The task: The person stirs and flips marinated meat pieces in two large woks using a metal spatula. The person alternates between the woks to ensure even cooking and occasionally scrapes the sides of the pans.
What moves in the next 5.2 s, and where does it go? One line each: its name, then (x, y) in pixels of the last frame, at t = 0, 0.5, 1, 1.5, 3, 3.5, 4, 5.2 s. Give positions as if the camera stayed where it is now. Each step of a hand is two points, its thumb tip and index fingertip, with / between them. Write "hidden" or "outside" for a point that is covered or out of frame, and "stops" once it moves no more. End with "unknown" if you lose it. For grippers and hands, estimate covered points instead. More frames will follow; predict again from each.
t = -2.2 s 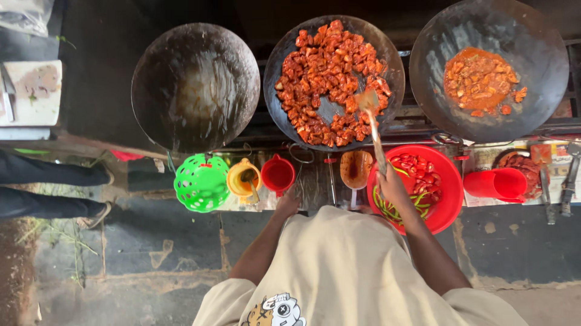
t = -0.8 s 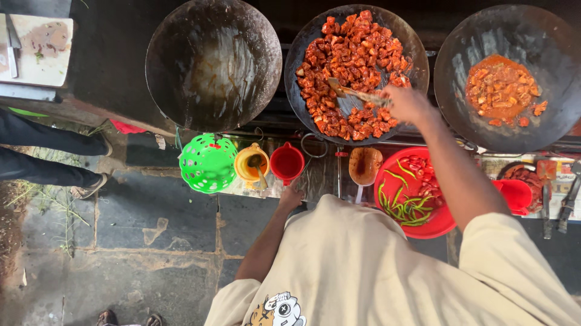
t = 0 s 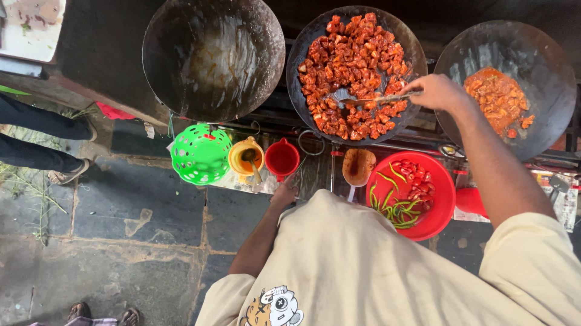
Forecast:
metal spatula: (377, 99) (373, 91) (361, 89) (366, 89) (362, 94) (349, 92) (355, 91) (435, 127)
left hand: (297, 187)/(296, 172) (297, 189)/(297, 173) (296, 188)/(296, 172) (302, 184)/(299, 170) (436, 47)/(442, 9) unknown
right hand: (413, 100)/(402, 92) (401, 82)/(391, 78) (370, 59)/(385, 68) (375, 66)/(382, 65) (365, 48)/(361, 39) (352, 56)/(354, 51) (355, 59)/(357, 53) (462, 139)/(460, 135)

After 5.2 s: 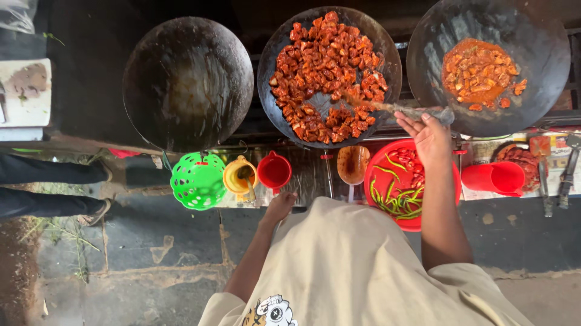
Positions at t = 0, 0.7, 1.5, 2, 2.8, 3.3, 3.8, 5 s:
metal spatula: (398, 109) (371, 128) (357, 140) (348, 134) (198, 194) (211, 229) (202, 227) (396, 129)
steel ladle: (251, 187) (251, 187) (251, 187) (251, 187) (251, 187) (249, 176) (263, 191) (511, 114)
left hand: (296, 193)/(293, 198) (298, 203)/(296, 204) (286, 211)/(283, 210) (280, 205)/(277, 204) (213, 221)/(215, 222) (218, 253)/(220, 263) (211, 252)/(208, 262) (374, 167)/(362, 165)
right hand: (426, 114)/(424, 111) (394, 160)/(399, 153) (355, 168)/(359, 173) (349, 166)/(355, 172) (261, 199)/(261, 200) (261, 177)/(261, 177) (291, 188)/(287, 189) outside/(570, 148)

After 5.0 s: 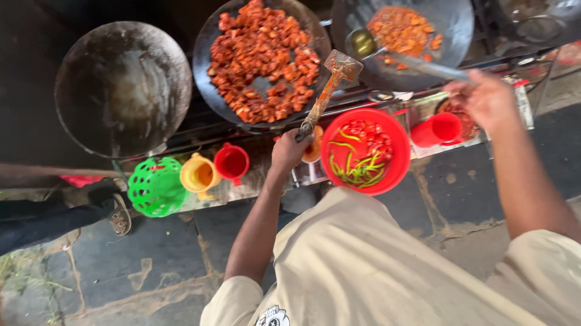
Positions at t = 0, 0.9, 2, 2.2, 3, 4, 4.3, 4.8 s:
metal spatula: (322, 98) (300, 138) (256, 152) (210, 191) (190, 222) (419, 116) (444, 113) (477, 47)
steel ladle: (413, 62) (453, 2) (389, 45) (278, 101) (203, 202) (219, 184) stops
left hand: (312, 137)/(303, 139) (315, 169)/(314, 179) (267, 184)/(265, 194) (232, 223)/(233, 232) (210, 247)/(212, 256) (429, 183)/(416, 153) (390, 175)/(383, 172) (314, 218)/(312, 217)
right hand: (477, 72)/(464, 80) outside/(471, 7) (433, 59)/(418, 63) (331, 99)/(322, 108) (232, 195)/(231, 197) (407, 160)/(400, 151) (459, 142)/(458, 130) (507, 50)/(490, 44)

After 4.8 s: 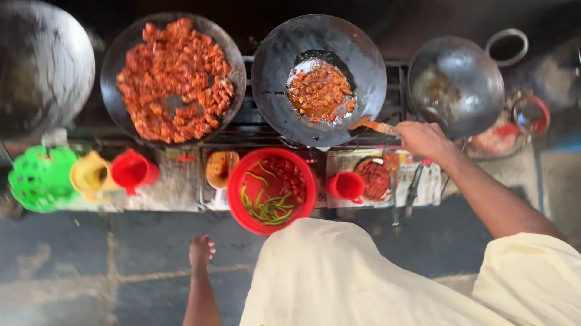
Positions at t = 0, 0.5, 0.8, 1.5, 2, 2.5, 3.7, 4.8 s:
metal spatula: (381, 128) (350, 79) (329, 99) (316, 73) (332, 81) (347, 64) (350, 67) (320, 94)
left hand: (210, 234)/(211, 233) (255, 265)/(254, 265) (258, 271)/(260, 272) (240, 240)/(239, 240) (248, 255)/(247, 254) (238, 252)/(238, 253) (227, 265)/(228, 266) (251, 260)/(254, 262)
right hand: (401, 139)/(393, 129) (376, 85)/(367, 86) (355, 103)/(346, 103) (340, 82)/(333, 80) (356, 95)/(347, 93) (368, 73)/(356, 72) (378, 77)/(369, 75) (332, 123)/(324, 103)

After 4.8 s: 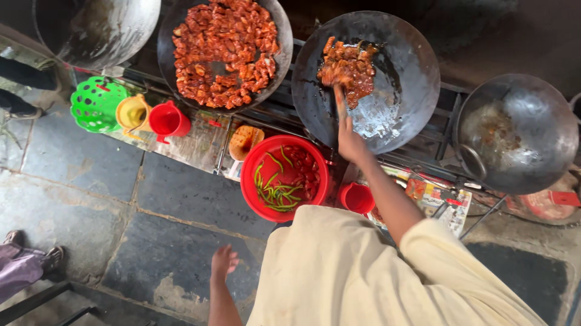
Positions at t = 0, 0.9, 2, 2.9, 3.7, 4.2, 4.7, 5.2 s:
metal spatula: (341, 107) (368, 71) (375, 101) (332, 94) (420, 117) (382, 39) (375, 96) (343, 98)
left hand: (230, 241)/(234, 244) (229, 257)/(231, 256) (213, 259)/(214, 260) (221, 250)/(223, 250) (228, 254)/(230, 255) (230, 237)/(232, 234) (242, 249)/(245, 248) (228, 243)/(231, 241)
right hand: (345, 138)/(343, 117) (384, 78)/(377, 70) (411, 118)/(395, 110) (346, 114)/(345, 101) (447, 132)/(429, 121) (408, 47)/(398, 40) (386, 113)/(381, 106) (354, 119)/(345, 102)

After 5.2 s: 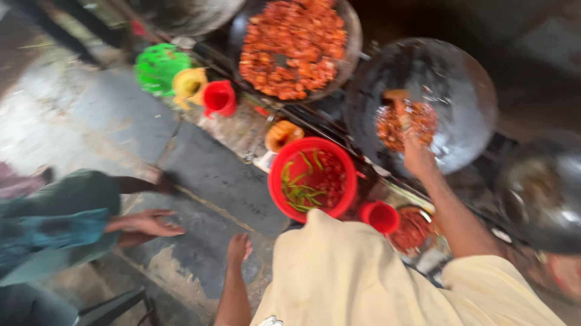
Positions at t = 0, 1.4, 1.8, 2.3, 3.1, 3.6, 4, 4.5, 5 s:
metal spatula: (404, 120) (413, 133) (426, 134) (425, 121) (412, 121) (398, 110) (396, 113) (398, 154) (372, 171)
left hand: (249, 230)/(251, 230) (255, 227)/(256, 227) (256, 226)/(256, 225) (254, 227)/(254, 226) (233, 218)/(235, 218) (215, 216)/(216, 216) (220, 203)/(223, 202) (237, 222)/(239, 221) (234, 255)/(233, 262)
right hand: (409, 143)/(405, 123) (434, 149)/(424, 142) (459, 147)/(451, 140) (450, 109)/(443, 110) (441, 112)/(439, 109) (416, 100)/(423, 93) (409, 116)/(418, 112) (382, 183)/(382, 177) (353, 191)/(358, 186)

